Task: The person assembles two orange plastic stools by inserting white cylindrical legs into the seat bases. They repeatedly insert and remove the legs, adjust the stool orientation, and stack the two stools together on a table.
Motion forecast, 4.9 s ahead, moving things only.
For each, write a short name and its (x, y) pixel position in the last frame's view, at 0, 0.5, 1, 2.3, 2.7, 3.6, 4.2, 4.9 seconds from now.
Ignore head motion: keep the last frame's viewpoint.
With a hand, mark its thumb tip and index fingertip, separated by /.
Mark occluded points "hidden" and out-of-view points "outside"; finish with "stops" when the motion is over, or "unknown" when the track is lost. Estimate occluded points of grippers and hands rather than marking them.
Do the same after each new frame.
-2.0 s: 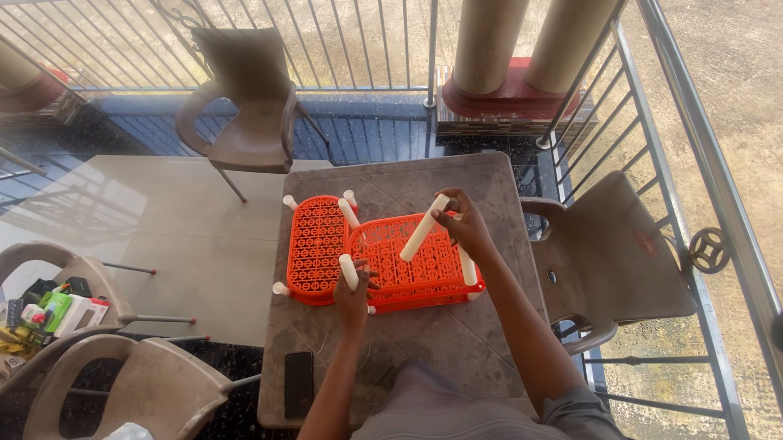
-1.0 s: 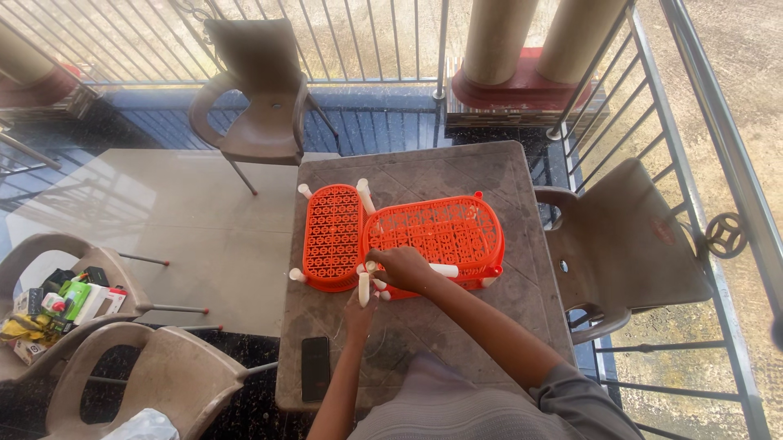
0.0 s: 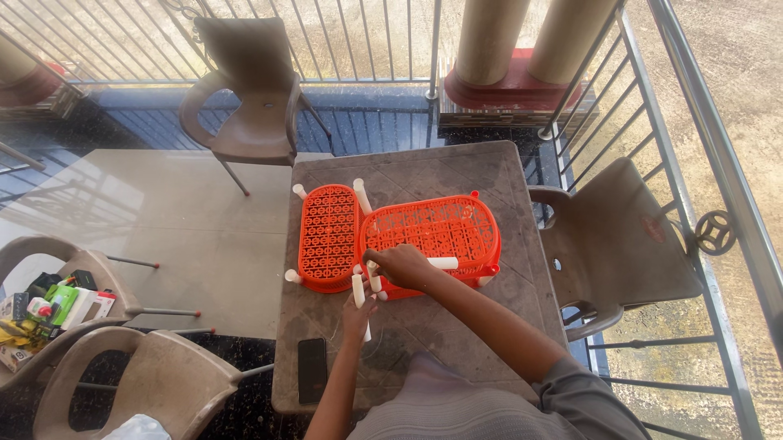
white plastic tube leg: (429, 263) (429, 255) (428, 262) (420, 259) (419, 266) (416, 269) (414, 255) (416, 268)
right hand: (377, 273)/(370, 260) (374, 278)/(376, 265) (360, 282)/(378, 269) (369, 283)/(367, 270) (356, 286)/(369, 272) (353, 283)/(368, 269) stops

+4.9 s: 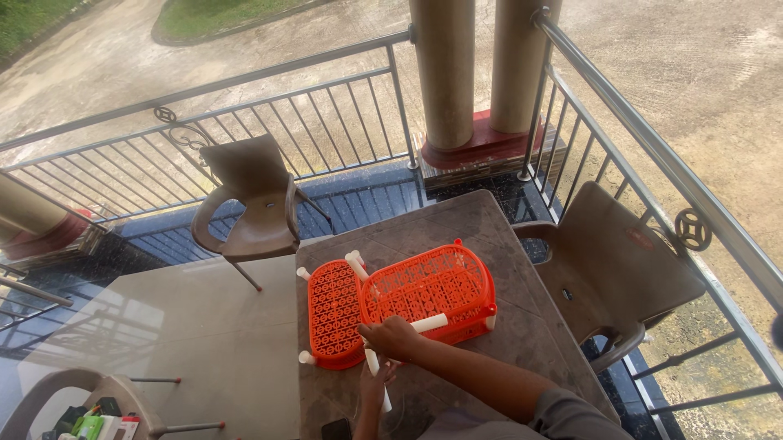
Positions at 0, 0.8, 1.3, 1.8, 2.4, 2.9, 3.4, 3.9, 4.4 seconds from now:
white plastic tube leg: hidden hidden hidden hidden (390, 319) (386, 321) (411, 284) (428, 284) (454, 286)
white plastic tube leg: (422, 325) (415, 310) (419, 325) (432, 332) (388, 360) (392, 370) (372, 317) (401, 299) (423, 304)
white plastic tube leg: (377, 378) (377, 378) (375, 377) (365, 377) (377, 354) (388, 381) (366, 324) (396, 310) (417, 314)
left hand: (388, 354)/(382, 344) (388, 359)/(376, 347) (387, 359)/(375, 348) (372, 352)/(360, 344) (387, 345)/(377, 341) (400, 363)/(399, 359) (383, 309)/(381, 307) (413, 311)/(398, 300) (435, 312)/(419, 305)
right hand: (366, 349)/(373, 332) (372, 354)/(373, 335) (370, 352)/(373, 333) (374, 342)/(382, 327) (384, 315)/(389, 311) (380, 319)/(382, 311) (425, 270)/(418, 271) (442, 285)/(438, 269) (466, 293)/(473, 271)

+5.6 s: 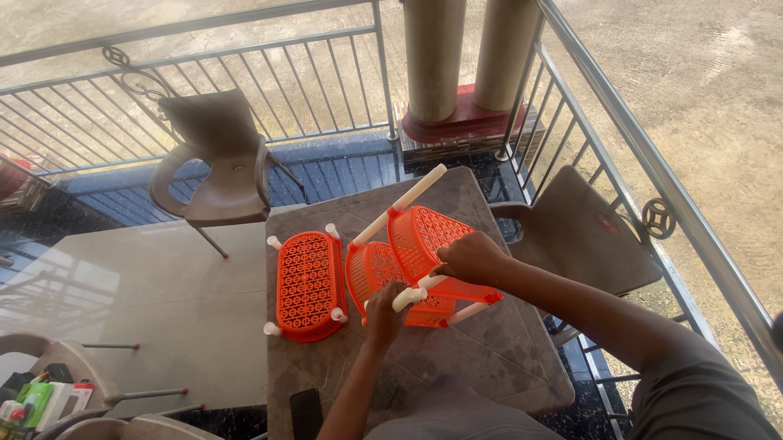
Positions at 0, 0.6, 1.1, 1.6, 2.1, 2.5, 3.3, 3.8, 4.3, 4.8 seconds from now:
large orange two-tier plastic rack: (420, 265) (411, 265) (412, 269) (408, 268) (408, 266) (406, 267) (397, 279) (410, 279) (407, 273) (399, 277)
white plastic tube leg: (438, 276) (427, 282) (417, 290) (419, 297) (423, 284) (413, 286) (357, 336) (389, 338) (389, 338) hidden
white plastic tube leg: (411, 296) (401, 306) (390, 313) (398, 322) (397, 319) (391, 322) (317, 350) (363, 358) (359, 350) (383, 352)
white plastic tube leg: (399, 302) (389, 312) (378, 318) (387, 330) (387, 327) (383, 329) (311, 365) (349, 366) (343, 358) (370, 361)
left hand: (416, 299)/(405, 293) (404, 301)/(395, 296) (395, 314)/(385, 304) (396, 319)/(391, 315) (394, 316)/(390, 313) (389, 320)/(384, 312) (314, 343)/(320, 332) (360, 344)/(372, 342) (351, 336)/(369, 338) (382, 339)/(382, 337)
right hand: (437, 280)/(454, 262) (437, 288)/(445, 272) (436, 296)/(427, 279) (429, 290)/(436, 281) (440, 282)/(431, 268) (420, 284)/(422, 267) (352, 343)/(355, 326) (387, 341)/(389, 328) (386, 347)/(385, 336) (441, 280)/(435, 264)

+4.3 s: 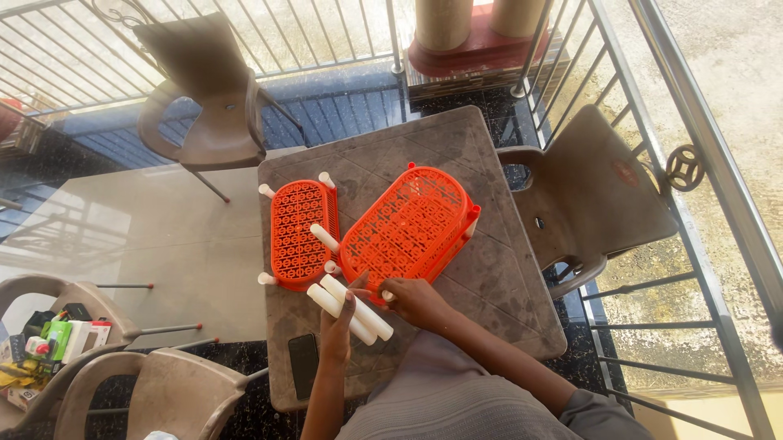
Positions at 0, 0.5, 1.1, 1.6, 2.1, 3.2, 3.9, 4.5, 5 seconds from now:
large orange two-tier plastic rack: (407, 232) (399, 236) (413, 231) (397, 237) (391, 235) (390, 227) stops
white plastic tube leg: (388, 296) hidden hidden (321, 265) (317, 267) (315, 243) stops
white plastic tube leg: (357, 307) (381, 309) (373, 280) (410, 285) (447, 267) (444, 261) stops
white plastic tube leg: (341, 314) (369, 317) (371, 293) (404, 293) (406, 291) (391, 292) stops
left hand: (349, 293)/(367, 295) (381, 297)/(381, 294) (395, 281)/(386, 277) (424, 292)/(417, 271) (414, 294)/(407, 257) (398, 290)/(406, 257) stops
right hand: (385, 304)/(383, 293) (443, 239)/(437, 223) (478, 253)/(484, 246) (443, 285)/(456, 272) (436, 280)/(439, 264) (447, 264)/(444, 239) (446, 265)/(442, 249) (448, 268)/(438, 254) (446, 263)/(444, 248)

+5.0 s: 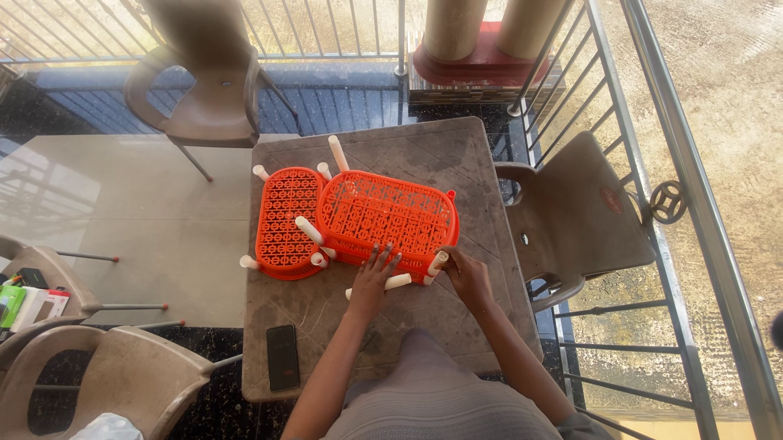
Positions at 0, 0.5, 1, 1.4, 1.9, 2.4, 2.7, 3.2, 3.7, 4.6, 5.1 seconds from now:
white plastic tube leg: (310, 230) (309, 230) (308, 230) (309, 231) (310, 230) (309, 231) (307, 231) (309, 218) (306, 195) (314, 176) (402, 138)
white plastic tube leg: (437, 263) (435, 265) (434, 264) (435, 266) (435, 265) (435, 265) (434, 263) (429, 265) (408, 266) (396, 267) (424, 251)
white plastic tube leg: (379, 286) (378, 286) (379, 286) (379, 286) (380, 286) (380, 286) (379, 288) (374, 278) (368, 267) (381, 299) (374, 274)
left hand: (388, 284)/(399, 254) (386, 286)/(399, 254) (386, 286)/(399, 255) (386, 285)/(400, 255) (389, 285)/(400, 255) (387, 285)/(400, 255) (387, 286)/(399, 256) (377, 280)/(397, 253) (373, 265)/(382, 248) (398, 288)/(392, 277) (394, 272)/(386, 264)
right hand: (442, 264)/(442, 249) (440, 269)/(430, 255) (434, 271)/(437, 257) (437, 270)/(429, 260) (433, 271)/(434, 257) (437, 269)/(430, 258) (437, 266)/(432, 255) (429, 271)/(424, 263) (409, 269)/(407, 260) (399, 266)/(394, 255) (443, 253)/(443, 236)

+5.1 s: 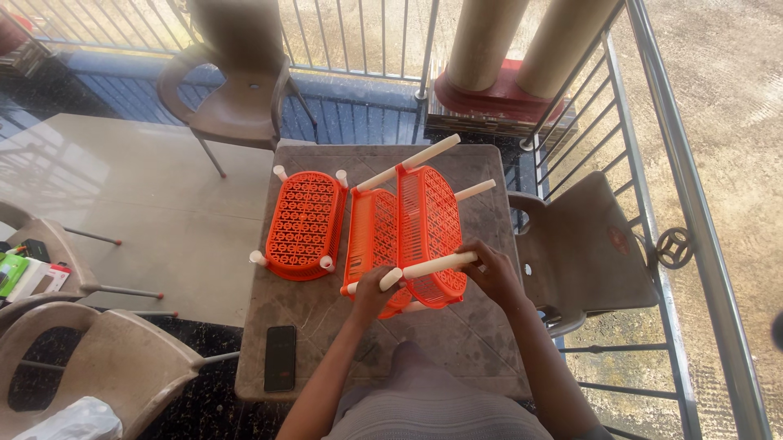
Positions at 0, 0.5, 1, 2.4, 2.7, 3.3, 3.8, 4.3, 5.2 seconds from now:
large orange two-tier plastic rack: (407, 240) (405, 241) (402, 239) (399, 240) (399, 239) (412, 233) (418, 230) (413, 228) (396, 227)
white plastic tube leg: (431, 153) (441, 156) (434, 156) (397, 151) (401, 151) (398, 149) (391, 153) (365, 163) (362, 151)
white plastic tube leg: (439, 264) (436, 273) (431, 276) (424, 267) (426, 268) (426, 267) (395, 271) (397, 283) hidden
white plastic tube leg: (385, 281) (382, 281) (381, 285) (383, 287) (383, 288) (392, 284) (381, 294) (386, 290) (468, 272)
left hand: (405, 282)/(398, 273) (403, 289)/(398, 281) (400, 292)/(393, 280) (397, 290)/(391, 283) (399, 291)/(394, 284) (404, 290)/(397, 283) (397, 284)/(385, 262) (401, 279)/(381, 254) (353, 240)/(361, 242)
right hand: (458, 268)/(459, 252) (452, 278)/(462, 266) (444, 277)/(460, 275) (427, 265)/(426, 257) (434, 269)/(429, 255) (420, 272)/(420, 263) (401, 276)/(395, 263) (396, 297)/(385, 277) (467, 274)/(468, 263)

